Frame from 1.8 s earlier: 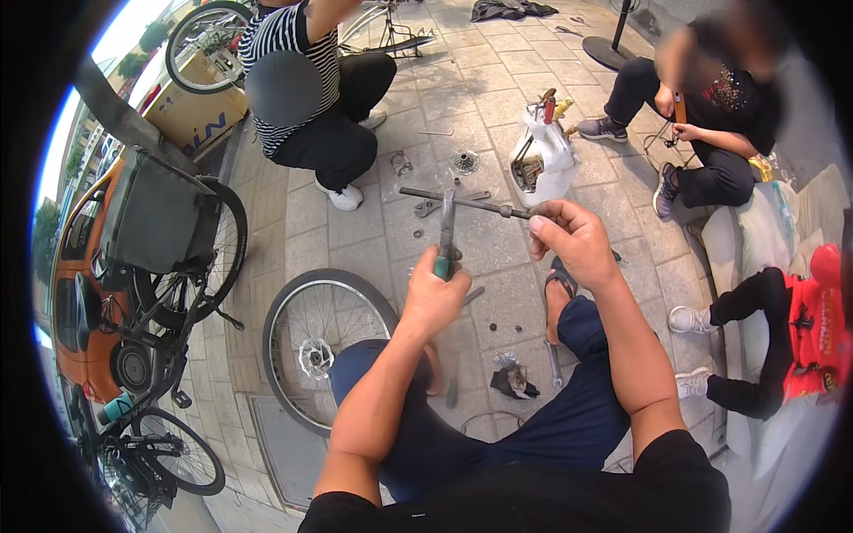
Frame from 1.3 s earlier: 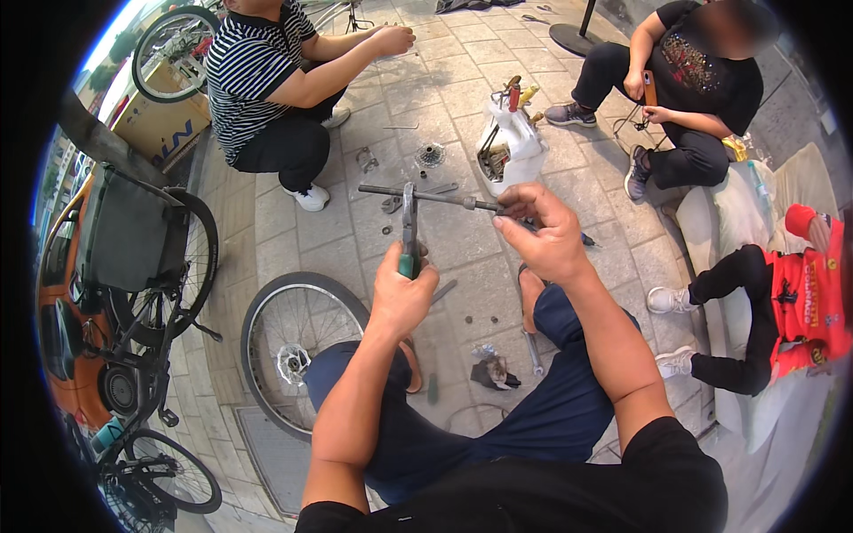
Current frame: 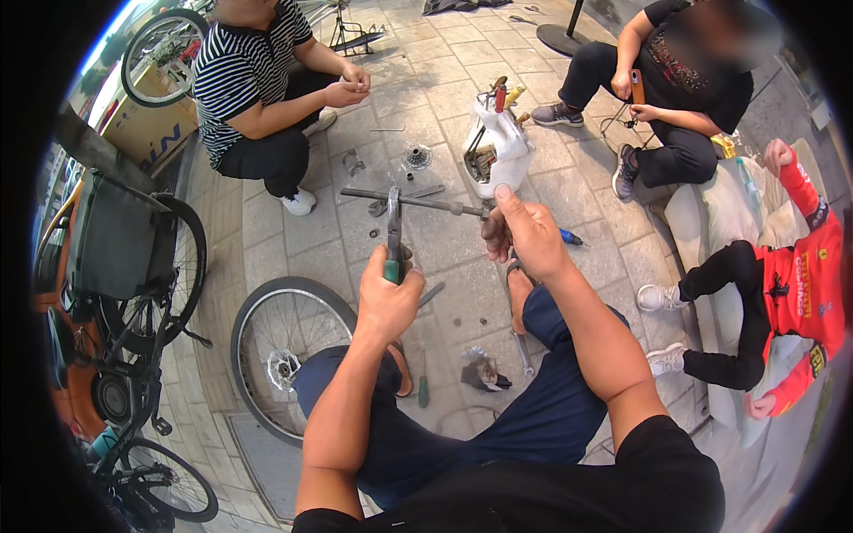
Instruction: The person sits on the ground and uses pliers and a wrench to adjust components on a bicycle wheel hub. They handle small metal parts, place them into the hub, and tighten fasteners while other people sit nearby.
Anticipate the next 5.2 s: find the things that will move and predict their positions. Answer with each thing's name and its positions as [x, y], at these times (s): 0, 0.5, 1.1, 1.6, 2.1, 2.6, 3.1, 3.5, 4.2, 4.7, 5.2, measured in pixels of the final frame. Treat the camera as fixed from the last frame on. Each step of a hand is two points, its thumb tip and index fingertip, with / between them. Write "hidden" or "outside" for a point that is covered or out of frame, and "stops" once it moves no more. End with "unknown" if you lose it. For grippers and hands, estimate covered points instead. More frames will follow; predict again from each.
right hand: [490, 209]/[483, 230] [485, 211]/[482, 227] [483, 217]/[486, 210] [487, 211]/[488, 218] [481, 209]/[480, 228] [476, 217]/[478, 228] [484, 201]/[479, 238] [473, 220]/[473, 227] [474, 220]/[473, 225] [476, 209]/[472, 233] [485, 205]/[479, 225]

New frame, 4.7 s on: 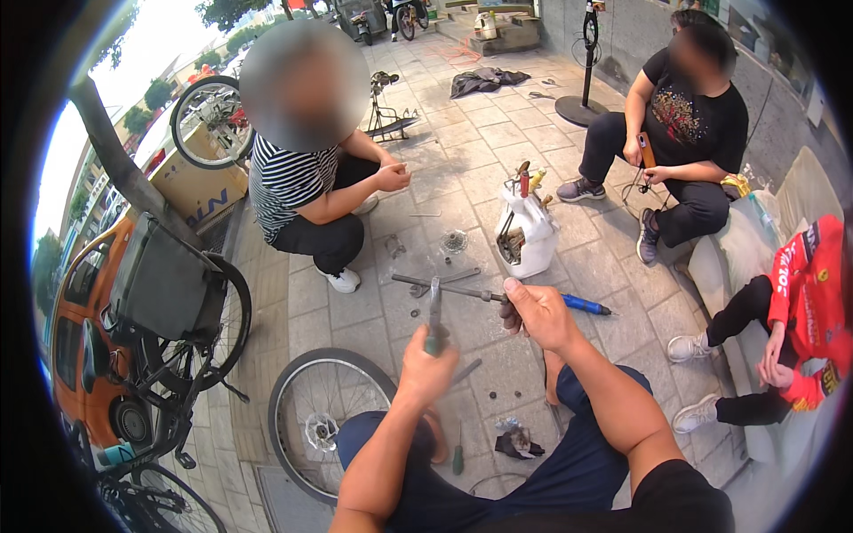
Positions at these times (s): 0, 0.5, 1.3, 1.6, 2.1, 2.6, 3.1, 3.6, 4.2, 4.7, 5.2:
right hand: [504, 290]/[502, 311] [510, 286]/[507, 303] [506, 292]/[506, 303] [505, 292]/[506, 305] [504, 295]/[506, 303] [503, 300]/[507, 305] [502, 290]/[500, 311] [498, 310]/[500, 317] [503, 298]/[507, 304] [501, 301]/[506, 304] [498, 294]/[502, 312]

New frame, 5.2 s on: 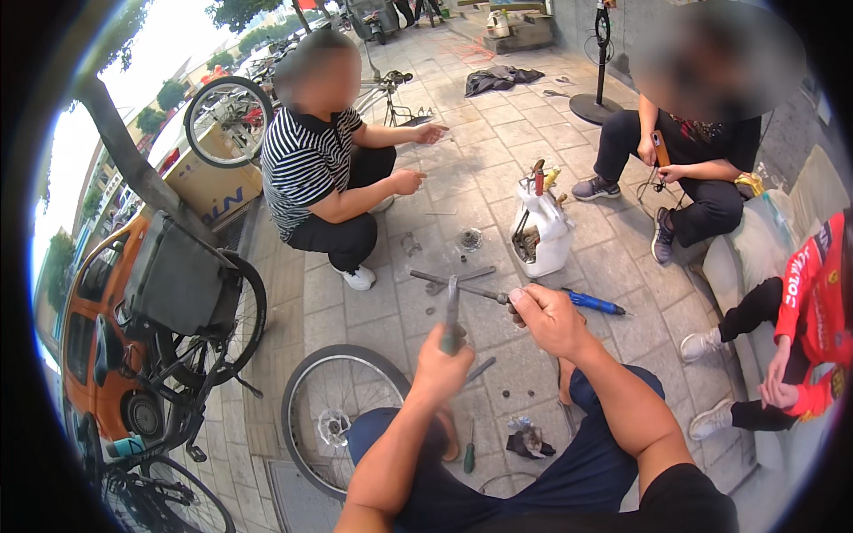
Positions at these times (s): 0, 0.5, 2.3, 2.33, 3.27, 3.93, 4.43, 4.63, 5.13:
green-handled pliers: [450, 318] [448, 319] [471, 303] [470, 301] [458, 316] [450, 319] stops
metal wheel axle with nuts: [465, 288] [462, 287] [480, 271] [477, 268] [472, 284] [462, 288] stops
left hand: [467, 347]/[461, 339] [467, 347]/[459, 337] [473, 341]/[465, 323] [474, 341]/[466, 322] [469, 346]/[461, 337] stops
right hand: [511, 293]/[516, 311] [504, 307]/[507, 319] [530, 276]/[525, 310] [531, 276]/[526, 304] [514, 312]/[519, 301] [506, 311]/[511, 311] stops

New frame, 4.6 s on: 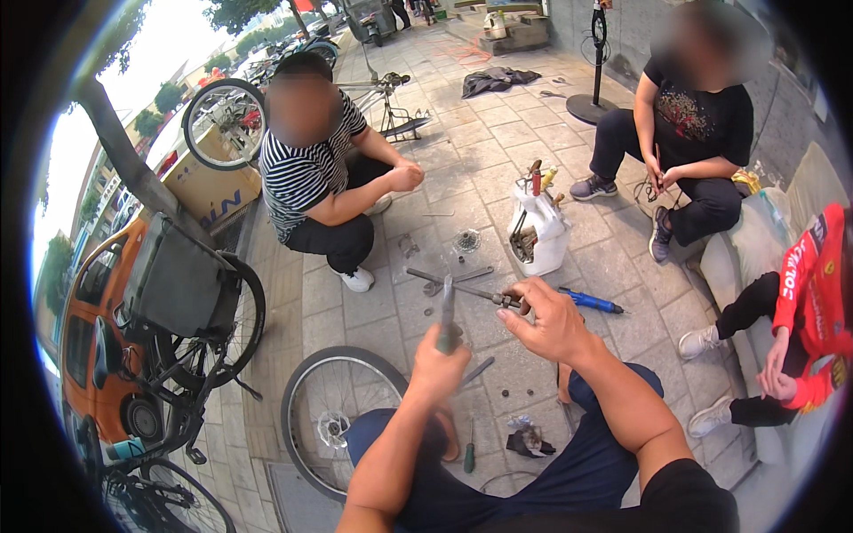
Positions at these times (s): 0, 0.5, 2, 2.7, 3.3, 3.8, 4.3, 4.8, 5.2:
right hand: [505, 306]/[514, 302] [505, 306]/[514, 299] [501, 314]/[505, 306] [500, 313]/[509, 289] [503, 316]/[511, 293] [502, 315]/[509, 297] [503, 303]/[498, 318] [499, 319]/[505, 293] [500, 315]/[507, 295]

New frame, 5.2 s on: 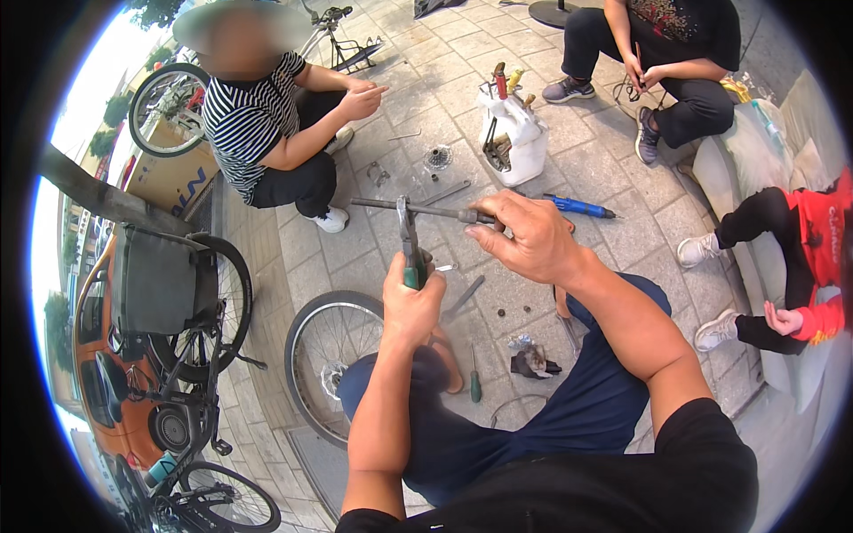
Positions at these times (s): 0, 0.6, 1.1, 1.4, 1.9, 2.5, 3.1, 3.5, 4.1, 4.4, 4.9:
green-handled pliers: [409, 245] [410, 245] [415, 243] [426, 252] [473, 318] [488, 349] stops
metal wheel axle with nuts: [424, 209] [425, 209] [425, 204] [442, 208] [508, 174] [524, 178] [505, 192] [486, 174] [454, 173] [440, 168] [426, 171]
flat dark cone wrench: [464, 297] [464, 297] [464, 297] [464, 297] [464, 297] [465, 294] [464, 306] [462, 280] [458, 226] [453, 220] [449, 225]
left hand: [438, 274]/[429, 266] [438, 273]/[429, 267] [442, 273]/[434, 263] [441, 264]/[445, 265] [481, 323]/[474, 331] [464, 303]/[469, 314] [465, 307]/[467, 315] [466, 283]/[457, 282] [450, 255]/[444, 229] stops
right hand: [473, 235]/[477, 211] [475, 235]/[480, 210] [477, 214]/[482, 221] [481, 196]/[481, 223] [531, 164]/[536, 187] [559, 176]/[561, 204] [543, 194]/[549, 213] [529, 176]/[531, 199] [495, 176]/[499, 203] [487, 174]/[484, 196] [475, 180]/[471, 199]

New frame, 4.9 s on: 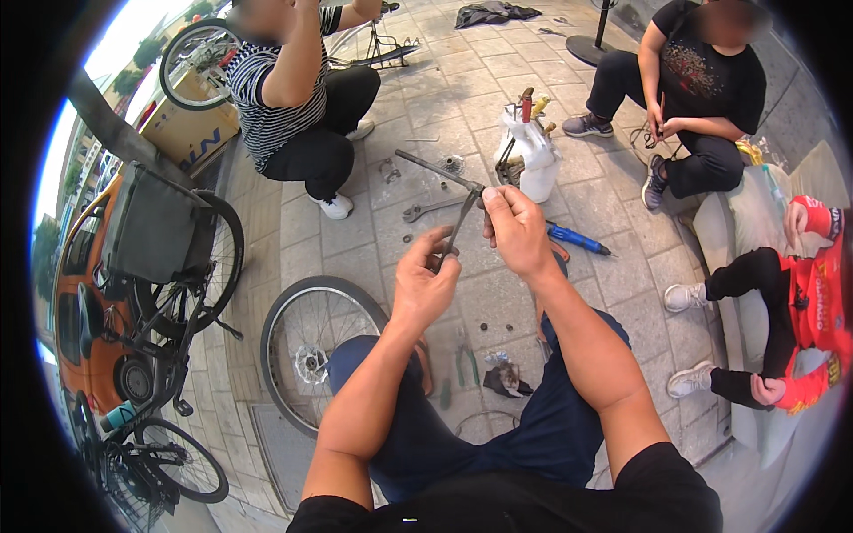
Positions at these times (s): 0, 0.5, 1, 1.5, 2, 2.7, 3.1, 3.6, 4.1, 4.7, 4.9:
metal wheel axle with nuts: [444, 173] [446, 176] [430, 185] [392, 222] [388, 222] [362, 233] [348, 227] [311, 238] [317, 239] [324, 248] [328, 248]
flat dark cone wrench: [456, 227] [460, 227] [459, 222] [425, 257] [428, 256] [395, 262] [377, 264] [344, 267] [338, 269] [326, 283] [329, 283]
left hand: [453, 258]/[449, 228] [457, 259]/[453, 229] [449, 242]/[451, 224] [395, 213]/[418, 217] [402, 213]/[422, 221] [373, 226]/[396, 228] [355, 228]/[381, 229] [312, 233]/[331, 232] [298, 232]/[323, 228] [295, 243]/[320, 234] [301, 242]/[327, 232]
right hand: [488, 190]/[480, 208] [490, 190]/[483, 210] [480, 201]/[474, 217] [450, 237]/[451, 229] [446, 236]/[451, 222] [421, 235]/[419, 231] [404, 240]/[401, 234] [458, 232]/[467, 249] [473, 372]/[484, 376] [551, 372]/[558, 369] [552, 371]/[561, 366]

